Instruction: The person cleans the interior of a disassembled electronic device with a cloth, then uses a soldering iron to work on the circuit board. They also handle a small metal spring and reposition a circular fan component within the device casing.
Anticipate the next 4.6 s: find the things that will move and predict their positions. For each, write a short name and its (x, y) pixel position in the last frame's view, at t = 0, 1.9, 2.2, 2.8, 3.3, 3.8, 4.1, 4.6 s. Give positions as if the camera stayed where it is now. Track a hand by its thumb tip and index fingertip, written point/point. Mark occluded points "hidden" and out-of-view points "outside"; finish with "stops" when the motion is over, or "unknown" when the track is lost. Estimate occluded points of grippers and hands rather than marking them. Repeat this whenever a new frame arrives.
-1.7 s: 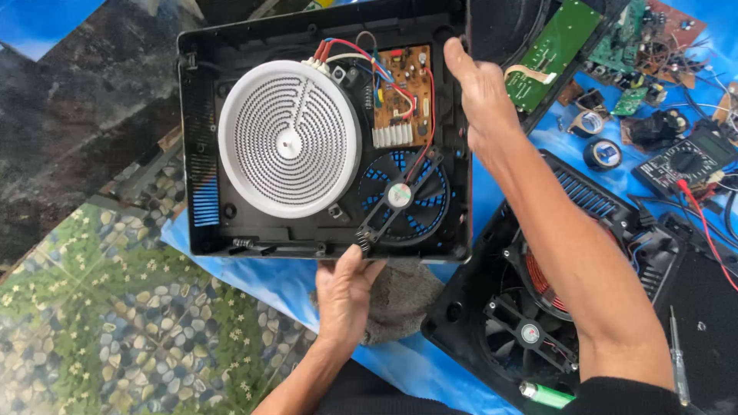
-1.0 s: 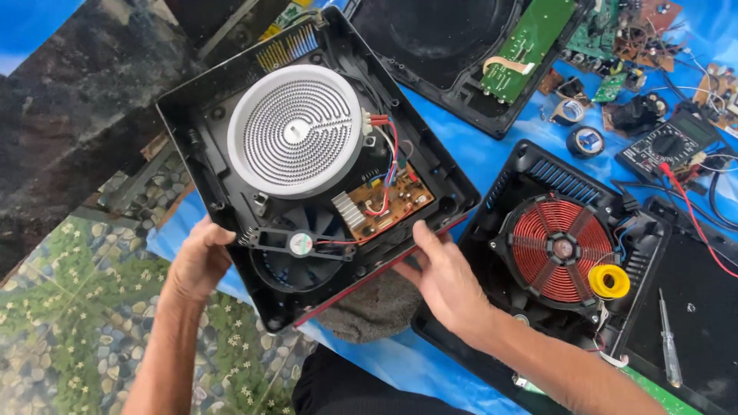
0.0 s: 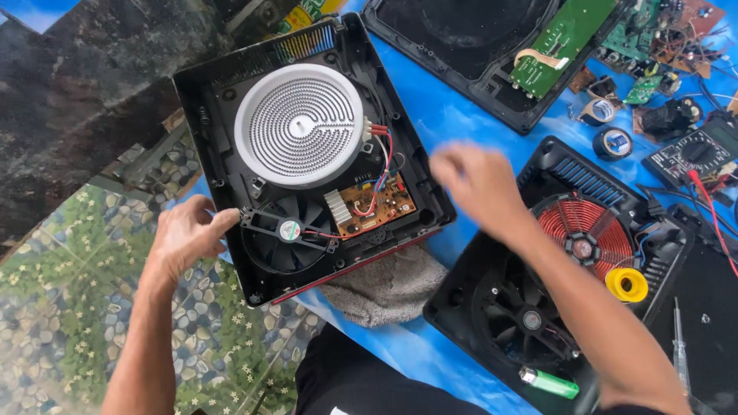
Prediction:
black cooker base with white heating element: (314, 159) (453, 114) (384, 160) (349, 155) stops
grey cloth: (386, 288) (386, 288) (386, 288) (386, 288) (386, 288) (396, 289) (395, 350) (461, 251)
left hand: (234, 216)/(219, 217) (287, 67)/(264, 77) (269, 136)/(276, 118) (243, 119)/(260, 114) (373, 306)/(364, 266) (377, 294)/(371, 293) (371, 290)/(370, 298) (383, 308)/(368, 277)
right hand: (430, 160)/(432, 163) (628, 92)/(612, 96) (514, 178)/(518, 183) (423, 205)/(430, 199) (407, 288)/(414, 235) (397, 295)/(399, 293) (431, 337)/(420, 330) (507, 262)/(498, 245)

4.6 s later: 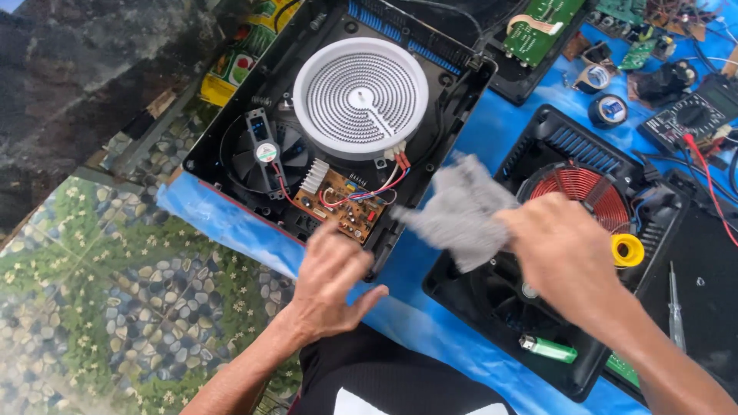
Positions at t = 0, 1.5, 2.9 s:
grey cloth: (461, 213) (150, 269) (181, 274)
left hand: (384, 286)/(367, 256) (105, 266)/(143, 230) (201, 270)/(179, 238)
right hand: (507, 235)/(497, 219) (160, 283)/(150, 280) (165, 246)/(166, 237)

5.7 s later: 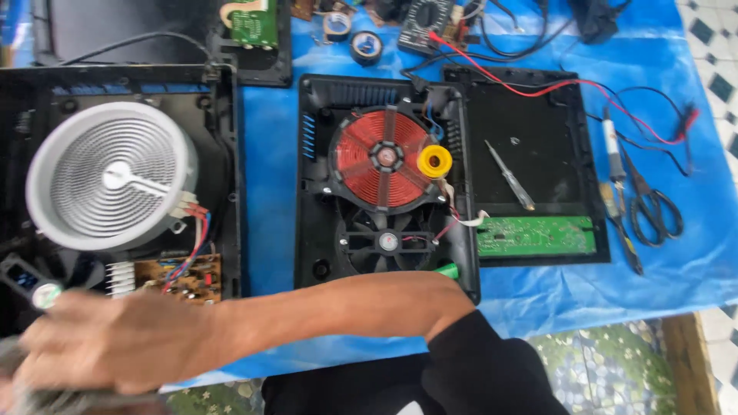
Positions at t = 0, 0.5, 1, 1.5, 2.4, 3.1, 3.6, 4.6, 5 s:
grey cloth: (40, 390) (127, 109) outside (196, 29) outside (706, 223) outside stops
soldering iron: (613, 150) (613, 150) (613, 150) (613, 150) (613, 150) (613, 150) (613, 150) outside (688, 212)
left hand: outside/(74, 386) (193, 259)/(129, 223) (275, 280)/(291, 272) (294, 278)/(308, 269) (317, 268)/(321, 257) (284, 269)/(281, 258) (280, 273)/(281, 263) (266, 279)/(273, 269) (267, 281)/(273, 269)
right hand: (57, 366)/(28, 387) (184, 111)/(159, 100) outside (241, 38)/(236, 16) outside (703, 223)/outside (621, 201)/(625, 188) outside (714, 212)/(692, 211)

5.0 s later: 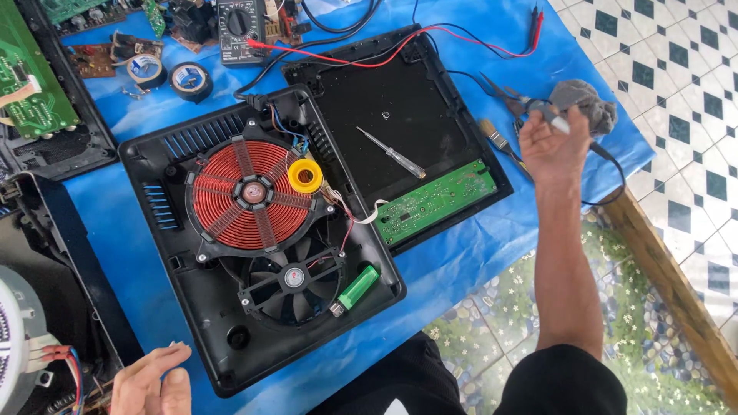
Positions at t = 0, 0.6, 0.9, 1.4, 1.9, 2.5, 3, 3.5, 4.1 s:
soldering iron: (549, 115) (536, 130) (543, 134) (538, 143) (512, 149) (528, 134) stops
small paintbrush: (502, 144) (502, 144) (502, 144) (502, 144) (502, 144) (502, 144) (511, 141) (500, 116) (500, 116)
black cooker lid with green circuit board: (401, 136) (401, 136) (401, 136) (401, 136) (401, 136) (401, 136) (401, 136) (398, 136) (417, 141)
left hand: (176, 369)/(179, 353) (178, 365)/(189, 350) (172, 371)/(180, 354) (175, 369)/(183, 357) (179, 367)/(189, 352) (181, 368)/(192, 354) (177, 365)/(176, 352) (211, 349)/(168, 324) (230, 336)/(191, 308)
right hand: (571, 106)/(554, 111) (539, 145)/(530, 138) (556, 159)/(557, 149) (556, 173)/(571, 159) (530, 176)/(534, 167) (526, 183)/(519, 180) (529, 181)/(533, 173) (477, 147)/(484, 142) (501, 158)/(500, 150)

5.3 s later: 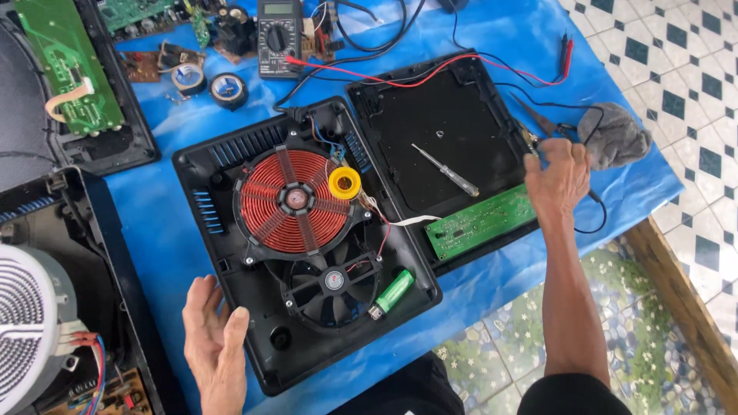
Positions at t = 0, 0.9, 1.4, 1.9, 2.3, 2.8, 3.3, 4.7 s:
black cooker base with white heating element: (67, 311) (67, 311) (67, 311) outside outside (17, 387) (57, 372) (96, 337)
black cooker lid with green circuit board: (452, 156) (468, 163) stops
black cooker base with copper coil: (309, 240) (333, 234) (345, 232) stops
left hand: (240, 314)/(203, 283) (281, 301)/(236, 266) (294, 307)/(240, 277) outside outside (237, 398)/(226, 381) (253, 408)/(250, 383) (271, 382)/(266, 358)
right hand: (531, 161)/(544, 149) (420, 209)/(417, 203) (419, 196)/(420, 183) (141, 273)/(149, 232) (138, 239)/(91, 221) (186, 221)/(144, 192) (210, 221)/(190, 188) (208, 210)/(195, 171)

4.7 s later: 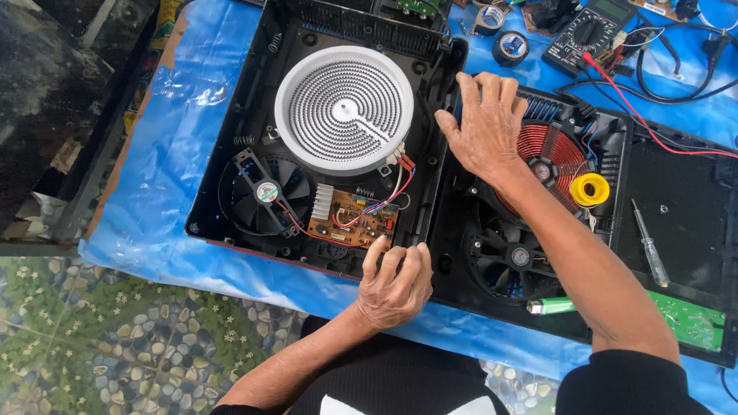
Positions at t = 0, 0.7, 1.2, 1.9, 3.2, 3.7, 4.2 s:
left hand: (424, 268)/(426, 249) (293, 257)/(271, 236) (246, 272)/(208, 249) (241, 269)/(207, 247) (242, 219)/(256, 211) (237, 235)/(250, 213) (242, 241)/(244, 221)
right hand: (440, 116)/(462, 80) (586, 207)/(596, 188) (649, 241)/(649, 233) (625, 257)/(621, 243) (513, 239)/(511, 228) (530, 243)/(528, 236) (735, 305)/(732, 289)

